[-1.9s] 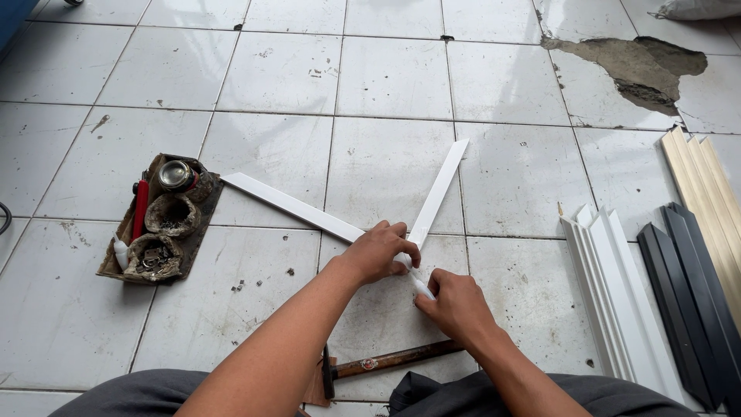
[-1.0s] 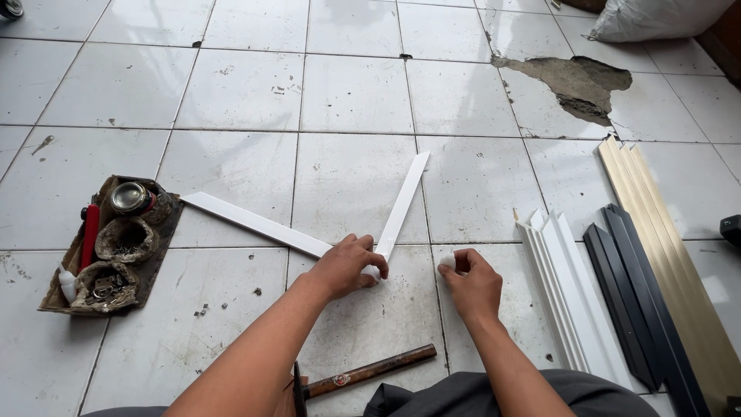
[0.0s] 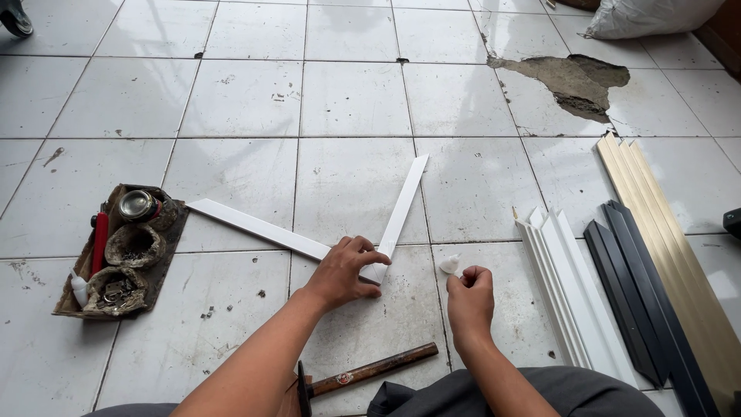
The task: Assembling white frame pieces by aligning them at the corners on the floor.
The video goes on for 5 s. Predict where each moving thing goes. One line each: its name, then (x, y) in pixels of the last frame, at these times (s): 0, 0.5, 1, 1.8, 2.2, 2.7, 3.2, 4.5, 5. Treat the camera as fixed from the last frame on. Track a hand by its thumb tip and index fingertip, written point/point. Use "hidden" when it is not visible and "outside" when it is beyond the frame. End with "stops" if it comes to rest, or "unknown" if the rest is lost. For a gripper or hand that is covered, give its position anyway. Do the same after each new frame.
white L-shaped frame corner: (377, 269) (375, 274) (375, 274) (375, 274) (375, 274) (385, 283) (379, 301) (366, 280) (371, 261)
left hand: (376, 297)/(387, 264) (314, 211)/(337, 254) (328, 213)/(345, 257) (277, 181)/(297, 217) (343, 279)/(352, 242) (359, 287)/(359, 261) (333, 263)/(333, 285) (360, 255)/(346, 247) (361, 267)/(335, 204)
right hand: (455, 280)/(461, 274) (419, 264)/(415, 253) (414, 268)/(409, 266) (427, 255)/(412, 290) (424, 255)/(406, 282) (415, 254)/(405, 271) (397, 262)/(385, 276) (390, 267)/(381, 265) (391, 262)/(386, 254)

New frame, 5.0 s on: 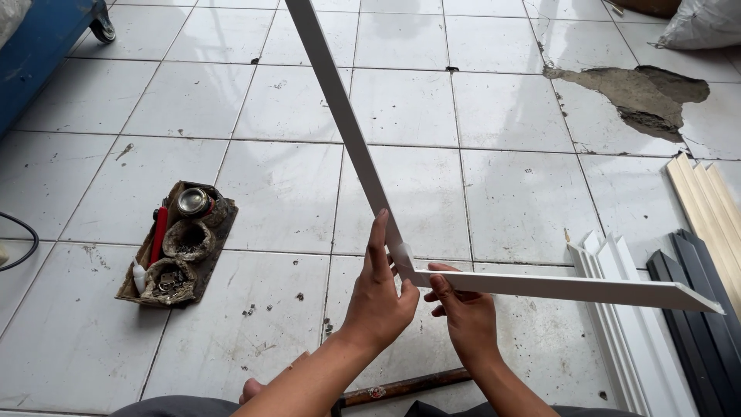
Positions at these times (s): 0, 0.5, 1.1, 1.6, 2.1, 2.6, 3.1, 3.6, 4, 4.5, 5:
white L-shaped frame corner: (413, 277) (404, 282) (413, 291) (404, 284) (399, 279) (398, 278) (397, 278) (395, 284) (393, 283) (385, 278) (396, 286)
small white glue bottle: (491, 289) (491, 289) (491, 289) (491, 289) (491, 289) (491, 289) (491, 289) (491, 289) (491, 289) (491, 289) (477, 277)
left hand: (402, 282)/(382, 217) (419, 290)/(400, 249) (430, 271)/(393, 266) (423, 304)/(390, 249) (426, 287)/(396, 244) (405, 287)/(397, 253) (400, 288)/(395, 253) (390, 291)/(391, 261) (391, 289)/(388, 262) (402, 287)/(384, 261) (412, 298)/(394, 270)
right hand: (433, 278)/(427, 269) (419, 295)/(416, 279) (433, 255)/(413, 257) (428, 256)/(410, 257) (421, 286)/(410, 269) (410, 297)/(409, 264) (407, 300)/(406, 265) (398, 305)/(397, 273) (398, 306)/(398, 274) (527, 286)/(524, 255) (472, 268)/(463, 266)

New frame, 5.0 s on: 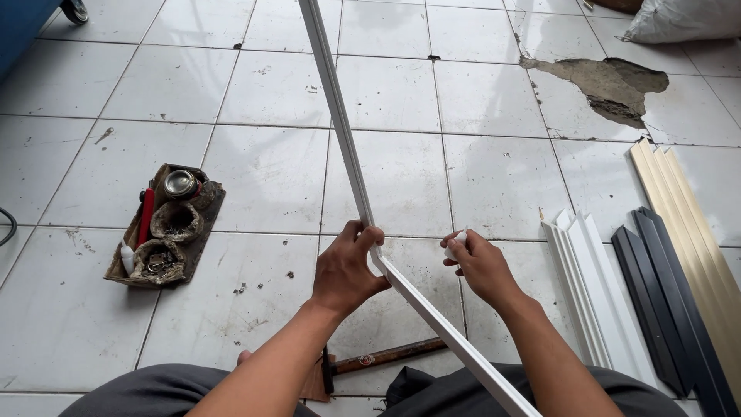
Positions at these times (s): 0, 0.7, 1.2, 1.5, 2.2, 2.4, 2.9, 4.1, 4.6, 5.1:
small white glue bottle: (456, 244) (419, 261) (414, 260) (414, 260) (413, 260) (413, 260) (412, 261) (469, 243) hidden hidden
left hand: (396, 270)/(378, 244) (388, 270)/(378, 246) (391, 273)/(382, 249) (390, 272)/(382, 247) (388, 272)/(382, 248) (387, 273)/(382, 248) (386, 273)/(382, 247) (384, 269)/(378, 244) (385, 263)/(371, 231) (413, 268)/(366, 192)
right hand: (453, 241)/(445, 240) (413, 274)/(409, 270) (408, 274)/(405, 270) (409, 273)/(407, 271) (406, 272)/(404, 275) (407, 271)/(406, 275) (407, 274)/(407, 277) (468, 253)/(468, 238) (446, 273)/(448, 244) (435, 237)/(415, 235)

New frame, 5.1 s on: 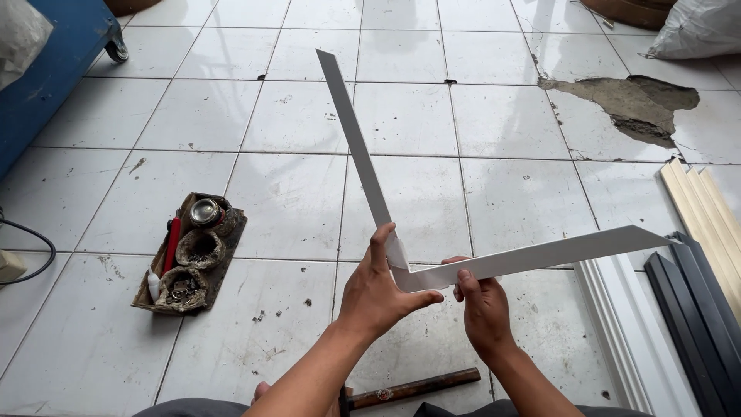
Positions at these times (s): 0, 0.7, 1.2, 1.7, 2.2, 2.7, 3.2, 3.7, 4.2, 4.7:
white L-shaped frame corner: (409, 280) (420, 292) (419, 296) (419, 297) (431, 280) (405, 237) (396, 270) (403, 287) stops
small white glue bottle: hidden hidden (502, 269) (502, 269) (502, 269) (502, 269) (499, 271) (437, 295) (436, 302) (436, 301)
left hand: (442, 303)/(394, 225) (400, 229)/(398, 263) (399, 236)/(397, 264) (399, 238)/(399, 267) (407, 241)/(391, 221) (415, 248)/(408, 232) (337, 249)/(330, 246) (342, 260)/(337, 261) stops
right hand: (465, 271)/(443, 268) (478, 251)/(450, 259) (474, 253)/(447, 262) (474, 255)/(446, 264) (477, 245)/(461, 250) (434, 275)/(431, 246) (487, 270)/(487, 269) (430, 305)/(430, 300) (422, 313)/(430, 307) (420, 312)/(428, 306)

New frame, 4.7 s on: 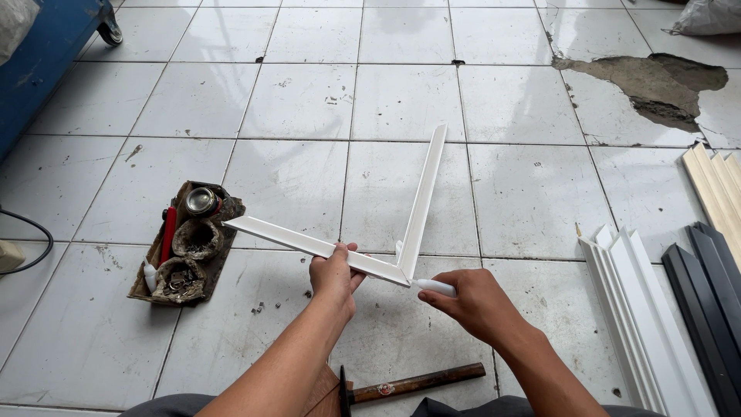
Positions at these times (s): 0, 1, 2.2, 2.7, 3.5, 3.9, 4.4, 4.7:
white L-shaped frame corner: (403, 276) (405, 278) (404, 255) (423, 268) (434, 284) (429, 285) (418, 269) (426, 251)
small white glue bottle: (437, 287) (440, 291) (508, 280) stops
left hand: (336, 248)/(341, 249) (338, 251)/(342, 251) (332, 228)/(339, 230) (385, 218)/(391, 214) (391, 233)/(384, 235) (383, 239)/(377, 244) (369, 240)/(374, 245) (371, 244)/(364, 242)
right hand: (421, 299)/(429, 293) (425, 303)/(434, 302) (499, 289)/(504, 279) (438, 287)/(461, 250) (466, 246)/(445, 243) (455, 249)/(433, 245) (459, 250)/(435, 255) (468, 247)/(449, 248)

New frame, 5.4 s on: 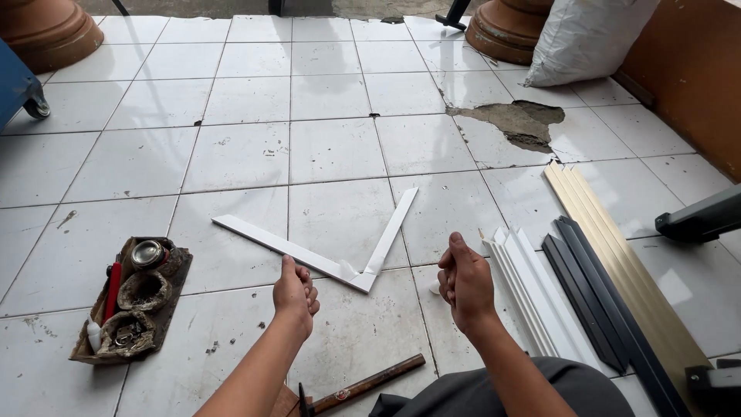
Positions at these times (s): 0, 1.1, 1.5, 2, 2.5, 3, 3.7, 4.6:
white mitered frame strip: hidden (607, 312) (606, 308) (557, 217) (306, 250) (380, 285) (361, 277) (361, 276)
left hand: (281, 259)/(304, 276) (344, 271)/(377, 294) (353, 266)/(385, 291) (413, 287)/(422, 292) (308, 253)/(325, 272) (369, 306)/(342, 325) (360, 281)/(333, 313) (361, 276)/(334, 308)
right hand: (459, 236)/(443, 266) (662, 395)/(648, 364) (641, 392)/(647, 357) (569, 302)/(570, 272) (324, 364)/(336, 393) (469, 243)/(461, 231) (465, 243)/(480, 241) (442, 244)/(462, 233)

